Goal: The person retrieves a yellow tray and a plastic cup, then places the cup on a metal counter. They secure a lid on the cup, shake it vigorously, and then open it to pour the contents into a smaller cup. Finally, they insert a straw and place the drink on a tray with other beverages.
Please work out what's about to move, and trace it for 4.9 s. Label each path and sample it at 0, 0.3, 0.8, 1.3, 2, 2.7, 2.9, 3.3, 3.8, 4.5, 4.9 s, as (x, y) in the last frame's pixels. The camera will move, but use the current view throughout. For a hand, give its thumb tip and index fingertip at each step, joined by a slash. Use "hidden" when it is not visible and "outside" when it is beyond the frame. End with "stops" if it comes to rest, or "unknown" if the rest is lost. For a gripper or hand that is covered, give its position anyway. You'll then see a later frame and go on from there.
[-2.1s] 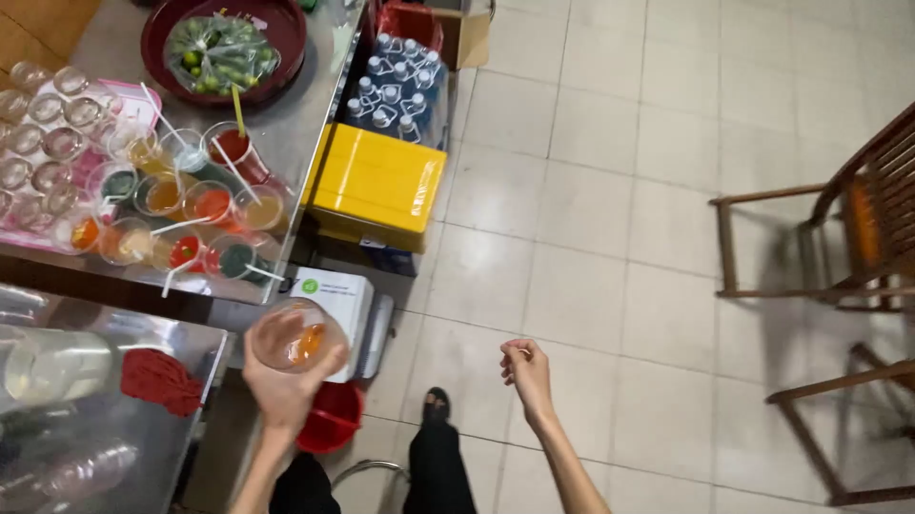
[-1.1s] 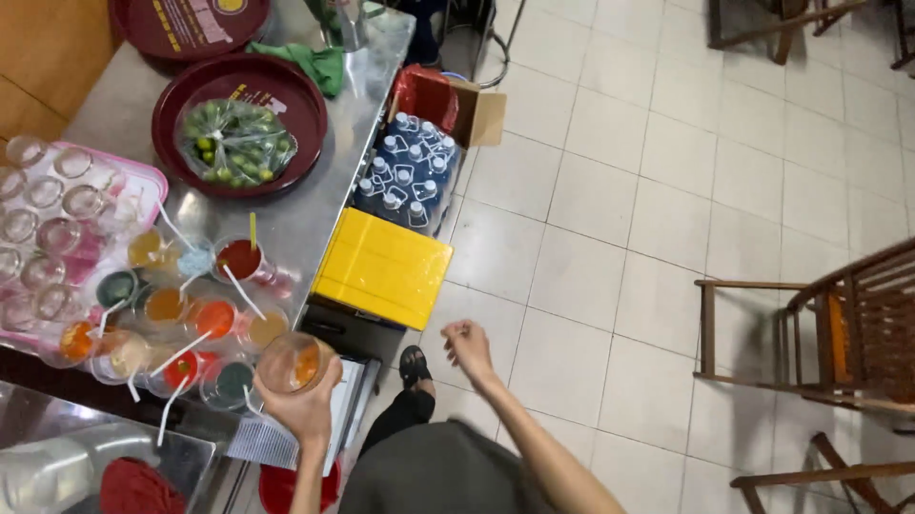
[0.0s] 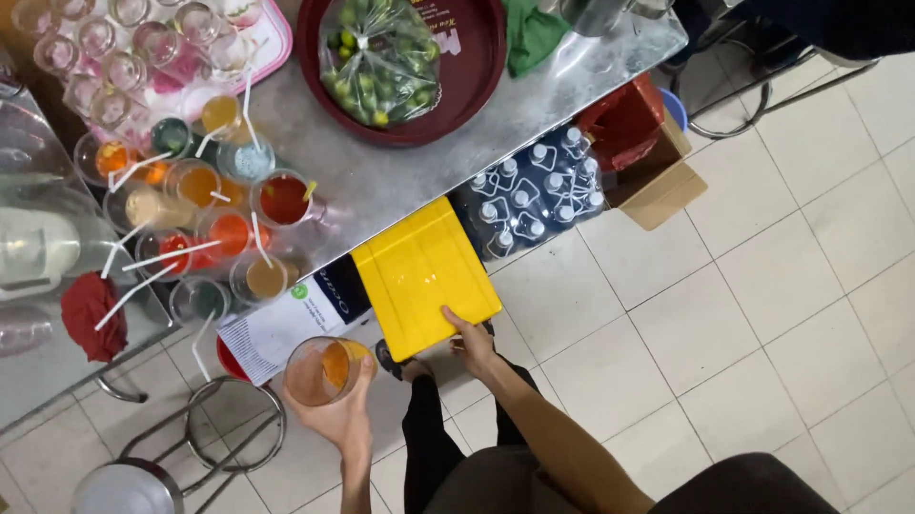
clear plastic shaker cup: (325, 371) (342, 371) (358, 387) (334, 384) (341, 387) (344, 324) (351, 329) (359, 349) (363, 345) (363, 323) (399, 292)
yellow rectangular cooler lid: (426, 278) (428, 279) (415, 291) (529, 299) (472, 124) stops
translucent plastic ice scoop cup: hidden hidden hidden hidden hidden hidden hidden hidden (441, 282) (424, 283) (428, 268)
left hand: (365, 357)/(285, 359) (382, 363)/(309, 358) (397, 377)/(329, 373) (376, 372)/(293, 372) (379, 372)/(309, 381) (376, 316)/(318, 319) (382, 321)/(325, 322) (388, 341)/(336, 340) (395, 336)/(339, 337) (395, 315)/(341, 316) (417, 303)/(380, 275)
right hand: (444, 310)/(452, 308) (450, 316)/(452, 308) (454, 331)/(453, 324) (584, 366)/(581, 357) (493, 143)/(491, 138) (432, 281)/(448, 254) (446, 278)/(428, 257) (440, 298)/(420, 285) (441, 279)/(425, 275) (439, 294)/(415, 267) (443, 281)/(408, 254)

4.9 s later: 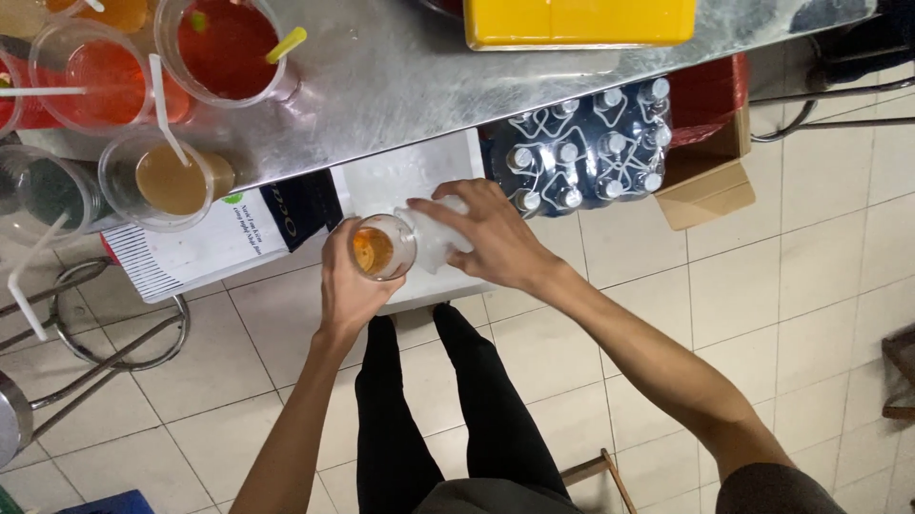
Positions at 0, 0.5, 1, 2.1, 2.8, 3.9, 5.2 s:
clear plastic shaker cup: (379, 248) (384, 246) (350, 253) (316, 286) (315, 322) outside outside
yellow rectangular cooler lid: (579, 19) (579, 19) (579, 19) (673, 224) (431, 229) stops
translucent plastic ice scoop cup: (436, 231) (445, 203) hidden hidden hidden hidden hidden
left hand: (401, 268)/(358, 217) (410, 265)/(373, 209) (392, 260)/(321, 228) (365, 287)/(284, 269) (367, 313)/(285, 305) outside outside
right hand: (451, 254)/(413, 205) (420, 230)/(379, 224) (402, 244)/(433, 204) (607, 348)/(600, 391) (426, 293)/(438, 295) (123, 435)/(149, 448) outside

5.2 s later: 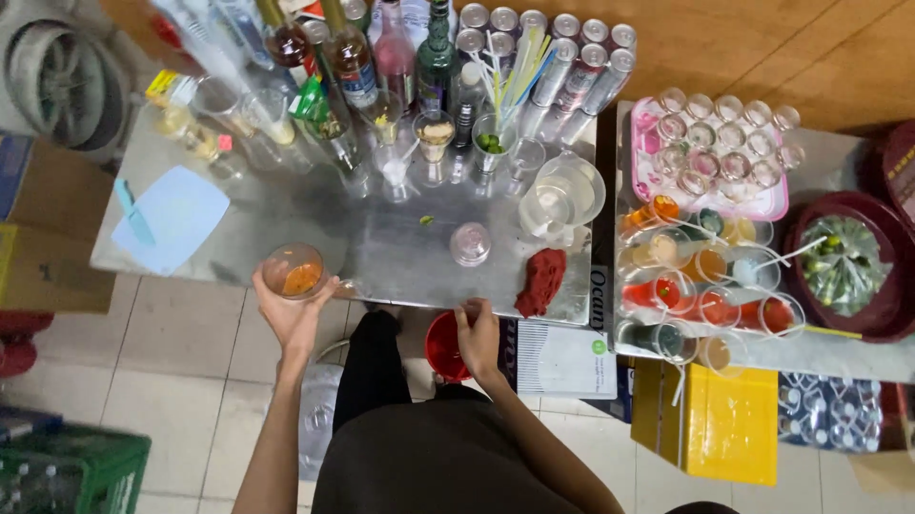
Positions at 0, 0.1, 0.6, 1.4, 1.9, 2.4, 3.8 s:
clear plastic shaker cup: (296, 273) (293, 253) (297, 215) (309, 207) (315, 221) stops
clear domed shaker lid: (470, 243) (470, 243) (468, 237) (449, 235) (311, 212) (313, 206) (330, 205)
left hand: (343, 275)/(274, 256) (333, 260)/(269, 237) (328, 233)/(288, 190) (334, 229)/(297, 180) (335, 243)/(310, 197) (333, 241)/(306, 193) (339, 241)/(299, 191)
right hand: (459, 308)/(468, 302) (457, 292)/(476, 284) (436, 229)/(480, 217) (428, 233)/(433, 231) (276, 241)/(281, 194) (282, 238)/(285, 189) (463, 233)/(469, 226)

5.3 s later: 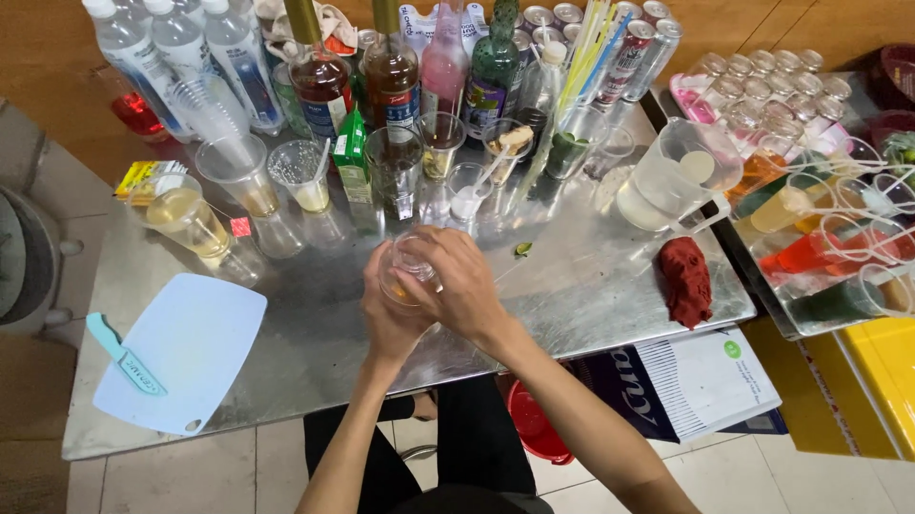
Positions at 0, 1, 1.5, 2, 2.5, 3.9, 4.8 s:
clear plastic shaker cup: (406, 284) (415, 292) (409, 271) (408, 295) (549, 222) (507, 270) (526, 300)
clear domed shaker lid: (412, 263) (414, 257) (406, 235) (394, 241) (659, 158) (575, 204) (582, 242)
left hand: (448, 296)/(390, 248) (405, 332)/(337, 282) (384, 319)/(353, 299) (380, 314)/(360, 304) (358, 315)/(356, 308) (351, 317)/(353, 312) (357, 323)/(358, 315)
right hand: (397, 271)/(402, 245) (385, 319)/(433, 235) (377, 295)/(433, 206) (380, 317)/(406, 214) (556, 211)/(597, 168) (522, 267)/(573, 202) (540, 292)/(591, 234)

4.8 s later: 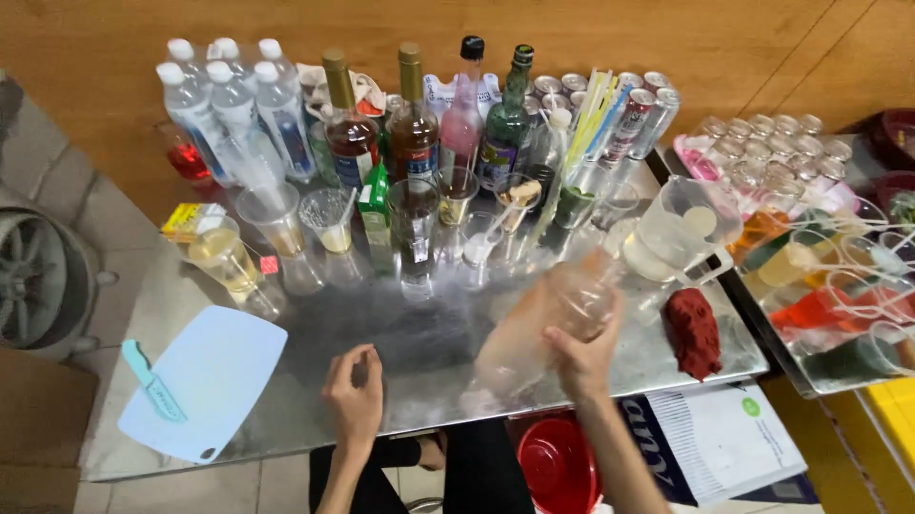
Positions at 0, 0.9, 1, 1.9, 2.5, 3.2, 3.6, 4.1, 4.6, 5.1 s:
clear plastic shaker cup: (532, 340) (485, 325) (524, 294) (575, 271) (522, 309) (374, 338) (327, 347) (291, 330) (311, 322) (303, 316)
clear domed shaker lid: (586, 286) (541, 261) (598, 247) (672, 239) (587, 260) (317, 291) (258, 304) (193, 294) (220, 271) (203, 270)
left hand: (371, 356)/(373, 349) (381, 357)/(379, 351) (380, 359)/(382, 352) (374, 357)/(376, 352) (382, 351)/(378, 345) (373, 348)/(322, 291) (338, 344)/(273, 314) (283, 324)/(232, 296) (244, 300)/(255, 295) (243, 308)/(257, 281)
right hand: (545, 331)/(595, 279) (496, 310)/(550, 260) (546, 274)/(603, 231) (614, 256)/(641, 226) (539, 286)/(551, 271) (439, 324)/(436, 267) (467, 364)/(472, 329) (494, 347)/(496, 331) (502, 344)/(502, 333) (497, 346)/(492, 347)

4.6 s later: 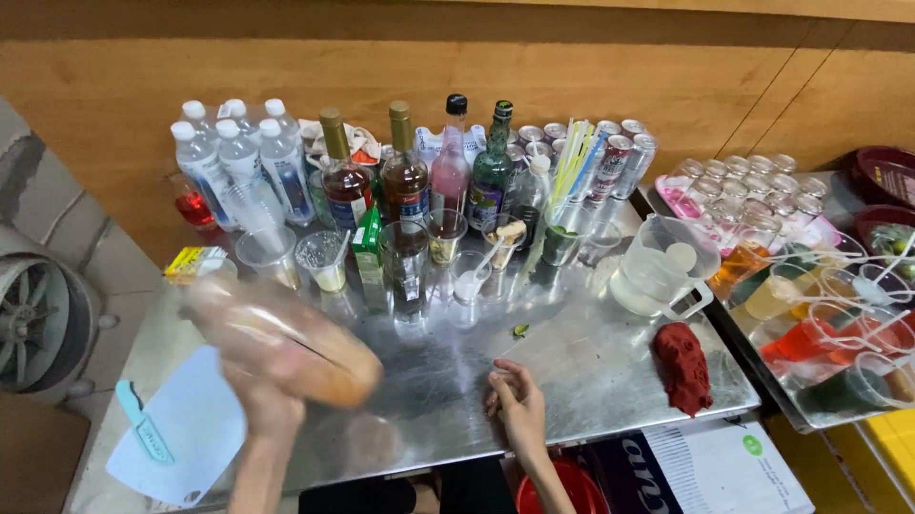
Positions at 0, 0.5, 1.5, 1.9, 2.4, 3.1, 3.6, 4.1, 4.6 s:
clear plastic shaker cup: (303, 353) (296, 346) (277, 314) (291, 329) (258, 314) (321, 339) (282, 335) (234, 322) (273, 315)
clear domed shaker lid: (219, 303) (203, 302) (172, 279) (193, 283) (147, 299) (234, 290) (183, 293) (116, 313) (166, 312)
left hand: (240, 331)/(250, 326) (238, 338)/(253, 313) (271, 313)/(216, 282) (215, 310)/(229, 280) (208, 316)/(205, 279) (271, 319)/(269, 305) (219, 329)/(233, 297) (173, 327)/(191, 293) (222, 318)/(211, 284)
right hand: (492, 375)/(493, 364) (487, 377)/(483, 378) stops

